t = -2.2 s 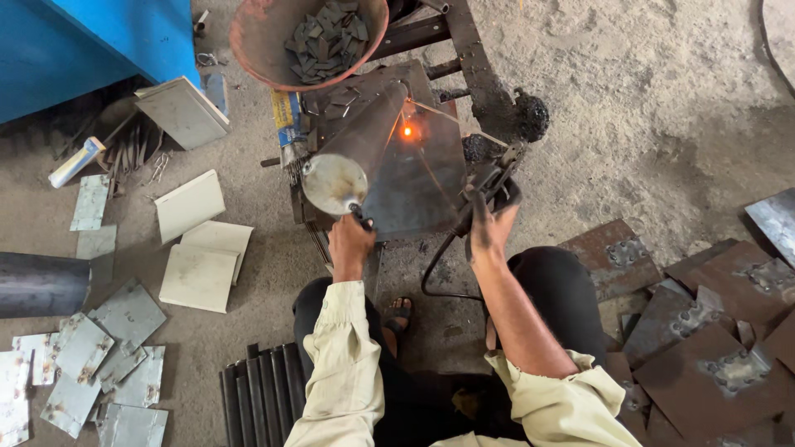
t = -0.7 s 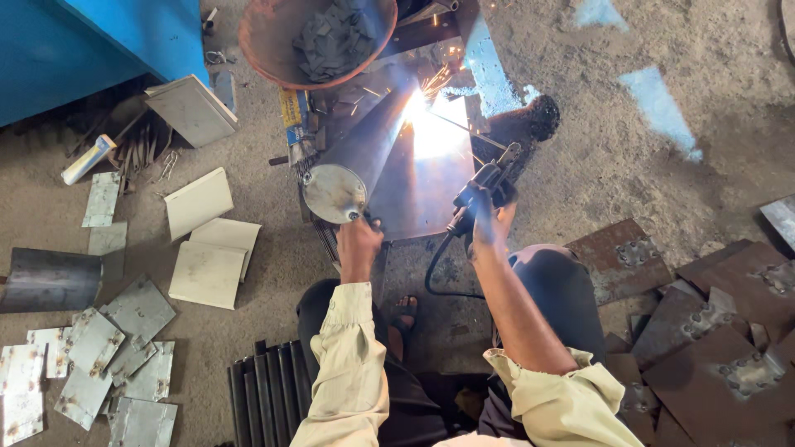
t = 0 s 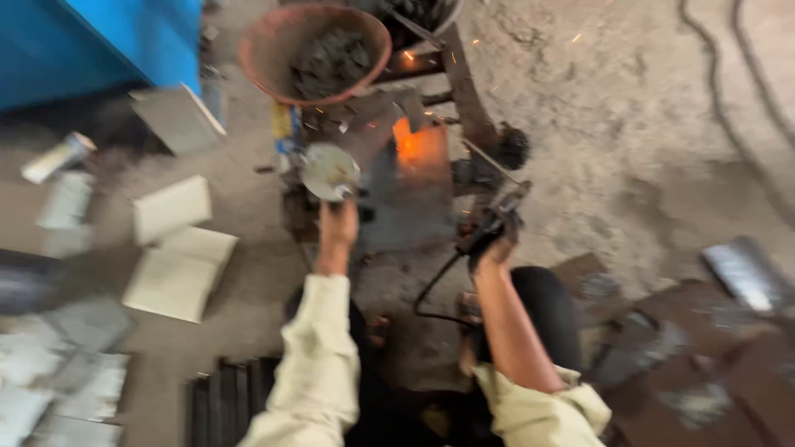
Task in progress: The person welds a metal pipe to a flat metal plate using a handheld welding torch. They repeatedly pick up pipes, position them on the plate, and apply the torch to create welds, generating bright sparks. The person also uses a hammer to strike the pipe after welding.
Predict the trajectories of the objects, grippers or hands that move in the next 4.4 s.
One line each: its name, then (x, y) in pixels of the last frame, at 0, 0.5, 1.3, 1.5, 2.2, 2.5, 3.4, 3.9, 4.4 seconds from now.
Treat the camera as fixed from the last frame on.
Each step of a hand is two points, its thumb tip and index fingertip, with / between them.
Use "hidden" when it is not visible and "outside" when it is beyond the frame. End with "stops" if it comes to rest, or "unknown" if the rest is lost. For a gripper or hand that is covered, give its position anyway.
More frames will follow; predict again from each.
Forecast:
metal pipe with welded plate: (363, 149) (362, 137) (547, 207) (708, 211) (726, 427) outside hidden hidden hidden
welding torch (electrode holder with cable): (496, 219) (498, 218) (583, 320) (619, 331) (596, 338) stops
left hand: (349, 181)/(346, 174) (344, 106)/(360, 99) (538, 247)/(540, 204) (625, 331)/(644, 288) outside/(752, 416) outside (694, 433)/(709, 406) (705, 395)/(735, 357) (678, 384)/(719, 350)
right hand: (502, 209)/(492, 209) (492, 210)/(507, 210) (617, 344)/(584, 347) (674, 354)/(642, 343) outside/(674, 442) outside outside (596, 391)/(592, 387) (578, 438)/(576, 437)

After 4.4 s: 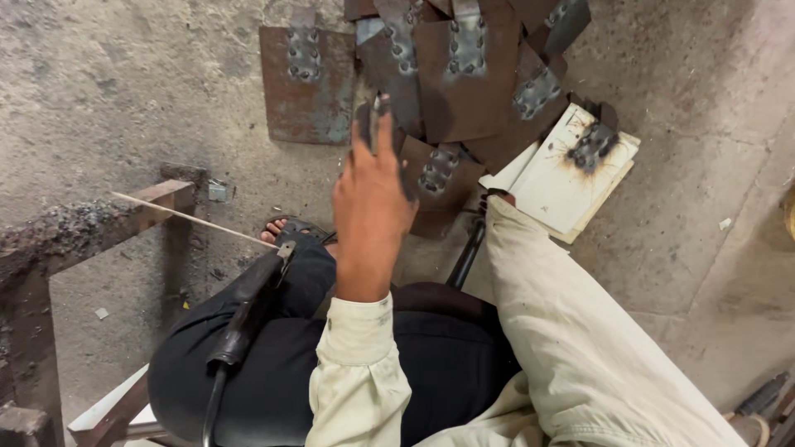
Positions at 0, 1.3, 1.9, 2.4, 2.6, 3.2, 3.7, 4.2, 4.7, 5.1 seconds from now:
square metal plate with tab: (435, 186) (463, 166) (357, 119) (108, 9) outside outside (77, 392) (82, 368) (50, 365) (50, 365)
left hand: (408, 179)/(379, 106) (429, 205)/(418, 143) (386, 370)/(351, 359) outside outside (142, 424)/(131, 424) (153, 403)/(154, 384) (140, 388)/(150, 392) outside (329, 444)/outside
right hand: (468, 200)/(468, 197) (422, 216)/(424, 210) (438, 140)/(446, 130) (202, 69)/(185, 57) outside outside (130, 353)/(138, 336) (173, 352)/(186, 344) (217, 404)/(230, 392) (259, 335)/(259, 326)

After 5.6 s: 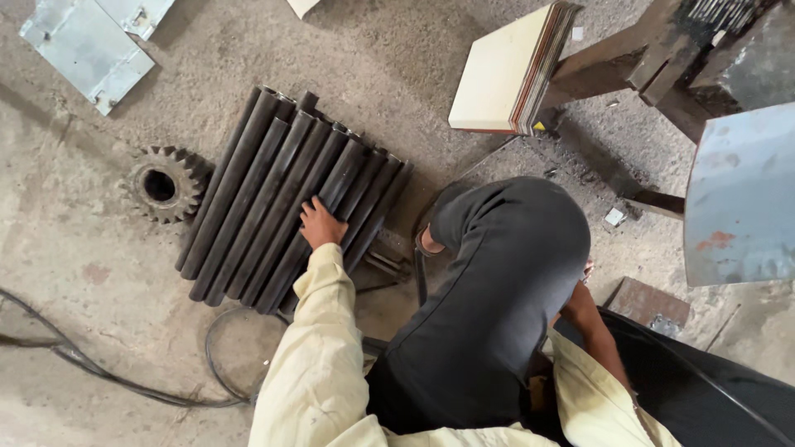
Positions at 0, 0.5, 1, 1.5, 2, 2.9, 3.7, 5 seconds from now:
dark metal pipe: (313, 226) (331, 231) (431, 171) outside outside outside outside outside
left hand: (345, 224)/(315, 197) (346, 232)/(329, 207) (435, 185)/(440, 160) outside outside outside outside (748, 77)/outside
right hand: (547, 288)/(550, 272) (540, 282)/(536, 268) (644, 303)/(648, 269) (671, 318)/(760, 284) (613, 245)/(649, 205) (698, 278)/(722, 242) (651, 222)/(682, 208) (727, 245)/(734, 230)

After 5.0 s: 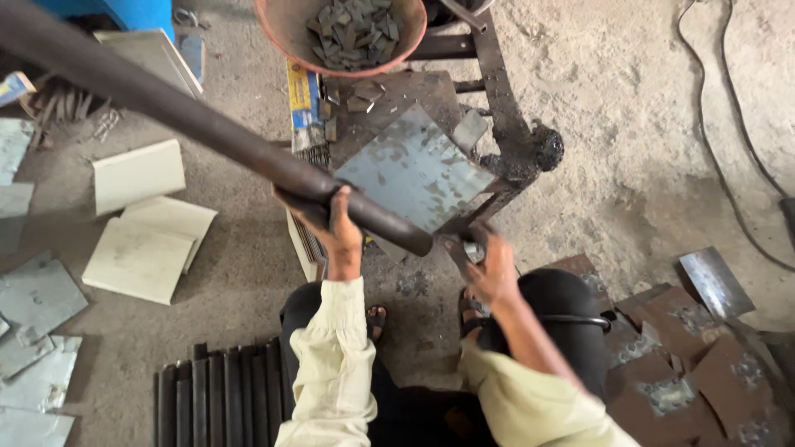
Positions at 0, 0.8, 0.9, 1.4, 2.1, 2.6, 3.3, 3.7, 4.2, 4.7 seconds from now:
dark metal pipe: (230, 139) (279, 123) (275, 114) (299, 153) (318, 184) (316, 161) (318, 129) stops
left hand: (346, 183)/(280, 169) (372, 178)/(295, 153) (382, 174)/(303, 140) (448, 143)/(411, 113) (464, 131)/(462, 113) (461, 128)/(442, 107) (452, 126)/(438, 116) (454, 124)/(439, 107) stops
right hand: (449, 248)/(453, 235) (433, 265)/(441, 225) (445, 242)/(450, 206) (466, 147)/(483, 116) (469, 147)/(482, 118) (469, 141)/(480, 113) (469, 141)/(481, 118) (468, 140)/(482, 115) (466, 140)/(488, 114) (465, 137)/(482, 112)

